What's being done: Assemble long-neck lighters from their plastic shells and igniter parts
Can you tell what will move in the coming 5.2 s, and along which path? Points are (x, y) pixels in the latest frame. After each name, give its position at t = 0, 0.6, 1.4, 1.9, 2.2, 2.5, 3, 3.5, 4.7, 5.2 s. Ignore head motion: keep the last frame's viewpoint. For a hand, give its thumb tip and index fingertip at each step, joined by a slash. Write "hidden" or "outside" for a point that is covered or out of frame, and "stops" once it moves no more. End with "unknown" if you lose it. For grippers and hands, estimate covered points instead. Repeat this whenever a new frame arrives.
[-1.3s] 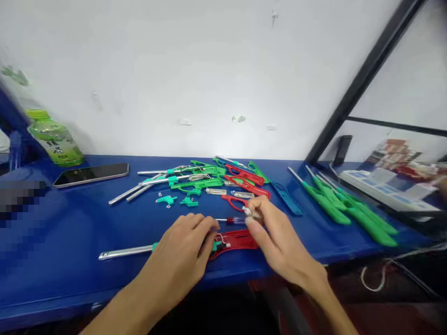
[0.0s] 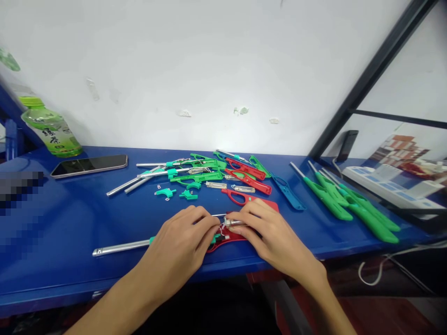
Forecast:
left hand: (216, 225)/(220, 230) (215, 225)/(220, 230) (215, 228)/(220, 230) (216, 224)/(219, 229) (214, 227)/(219, 229) (216, 224)/(219, 226) (214, 226)/(220, 223) (211, 245)/(215, 229) stops

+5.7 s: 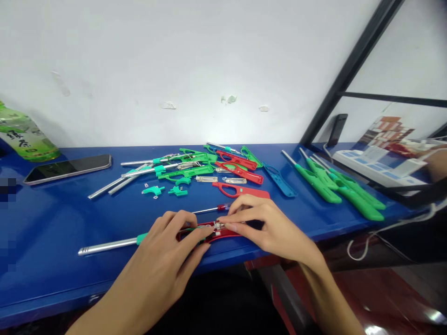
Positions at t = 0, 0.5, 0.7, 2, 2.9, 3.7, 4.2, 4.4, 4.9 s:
red long-neck lighter body with metal tube: (208, 233) (208, 233) (208, 232) (192, 233) (182, 237) (183, 237) (186, 237) stops
red plastic shell cover: (242, 192) (242, 192) (242, 192) (248, 189) (207, 231) stops
left hand: (203, 242)/(217, 228) (202, 242)/(215, 229) (202, 243)/(215, 229) (169, 233)/(182, 214) (163, 240)/(175, 227) (162, 238)/(176, 229) (163, 238)/(179, 235) (162, 237)/(179, 234) (164, 239)/(178, 229)
right hand: (228, 226)/(215, 224) (229, 226)/(216, 221) (227, 226)/(223, 225) (258, 197)/(256, 187) (229, 233)/(221, 229) (228, 231)/(219, 225) (228, 234)/(220, 234) (228, 237)/(221, 231) (230, 235)/(221, 226)

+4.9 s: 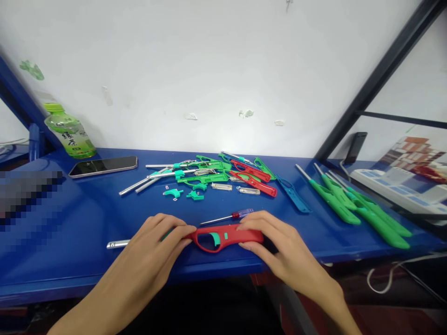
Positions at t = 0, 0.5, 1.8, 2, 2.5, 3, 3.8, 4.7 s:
red long-neck lighter body with metal tube: (206, 237) (217, 235) (206, 245) (203, 243) (196, 234) (196, 234) (196, 234) (222, 236)
red plastic shell cover: (227, 235) (240, 237) (224, 245) (219, 243) (213, 236) (213, 236) (214, 236) (228, 235)
left hand: (185, 238)/(197, 231) (180, 235)/(189, 216) (176, 252)/(202, 235) (187, 251)/(200, 242) (183, 242)/(194, 231) (185, 245)/(198, 222) (186, 244)/(197, 222) (221, 205)/(228, 206)
right hand: (246, 242)/(237, 233) (245, 239)/(236, 231) (242, 256)/(225, 241) (236, 254)/(220, 235) (217, 193)/(210, 194) (201, 191)/(200, 194) (207, 189)/(207, 192) (241, 210)/(235, 196)

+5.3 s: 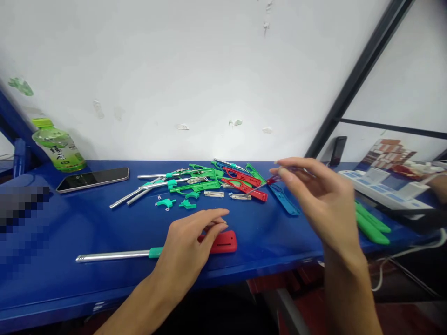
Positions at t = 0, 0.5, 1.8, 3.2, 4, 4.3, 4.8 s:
red long-neck lighter body with metal tube: (215, 244) (206, 241) (215, 244) (212, 246) (174, 247) stops
red plastic shell cover: (221, 243) (222, 244) (230, 246) (230, 244) (220, 245) (231, 247) (226, 243)
small screwdriver with purple handle: (270, 181) (267, 205) (252, 211) (245, 212) (240, 216) stops
left hand: (220, 222)/(230, 216) (231, 229)/(237, 229) (229, 236)/(240, 231) (225, 233)/(241, 236) (233, 235)/(239, 239) (233, 233)/(239, 239) (218, 243)/(237, 210)
right hand: (280, 174)/(278, 165) (283, 190)/(281, 174) (243, 211)/(239, 196) (235, 207)/(231, 198) (242, 205)/(227, 194) (242, 206)/(227, 195) (239, 206)/(231, 194)

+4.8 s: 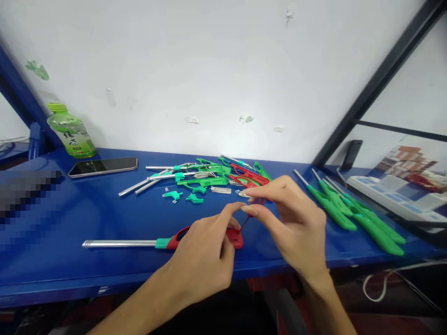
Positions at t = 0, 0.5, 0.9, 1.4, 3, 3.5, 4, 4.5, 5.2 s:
red long-neck lighter body with metal tube: (182, 238) (177, 241) (178, 239) (180, 239) (336, 219) (319, 210) hidden hidden (322, 210)
red plastic shell cover: (234, 239) (234, 239) (235, 239) (234, 238) (345, 240) (328, 221) hidden hidden (332, 221)
small screwdriver with purple handle: (249, 216) (250, 216) (251, 220) (254, 214) (246, 205) stops
red plastic half shell: (250, 174) (250, 174) (250, 174) (250, 174) (250, 174) (250, 174) (249, 173) (254, 168) (211, 237)
metal neck tube with teal collar and wires: (154, 177) (154, 177) (154, 177) (154, 177) (154, 177) (154, 177) (154, 177) (154, 177) (164, 173)
left hand: (224, 239)/(246, 208) (231, 240)/(249, 215) (231, 238)/(247, 220) (227, 238)/(249, 212) unknown
right hand: (251, 203)/(245, 190) (259, 205)/(241, 188) (258, 210)/(243, 189) (256, 200)/(249, 190) (321, 196)/(315, 194) (308, 191)/(309, 194) (258, 177)/(262, 172) (262, 168)/(265, 171) (229, 226)/(222, 224)

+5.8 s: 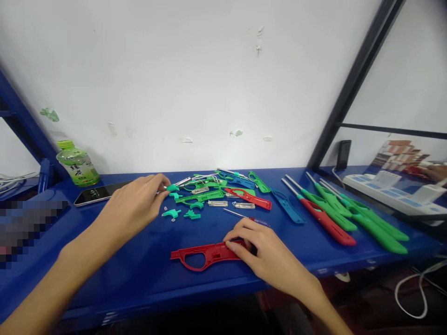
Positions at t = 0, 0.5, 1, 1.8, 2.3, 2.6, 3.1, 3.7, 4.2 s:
metal neck tube with teal collar and wires: (172, 188) (152, 260) (152, 260) (151, 259) (151, 260) (150, 260) (150, 261) (159, 259) (159, 259)
teal plastic trigger: (171, 213) (171, 213) (171, 213) (171, 213) (171, 213) (171, 213) (171, 213) (174, 214) (179, 217)
left hand: (165, 191)/(167, 189) (144, 267)/(152, 260) (144, 266)/(150, 257) (165, 262)/(179, 258) (163, 266)/(179, 257) (169, 264)/(179, 258) (168, 264)/(179, 255) (164, 216)/(169, 217) (169, 220)/(170, 224)
right hand: (230, 241)/(223, 246) (231, 240)/(224, 246) (232, 241)/(224, 247) (231, 241)/(225, 248) (231, 240)/(225, 247) (230, 243)/(225, 246) (213, 256)/(211, 258) (214, 259)/(211, 258) (217, 255)/(211, 255)

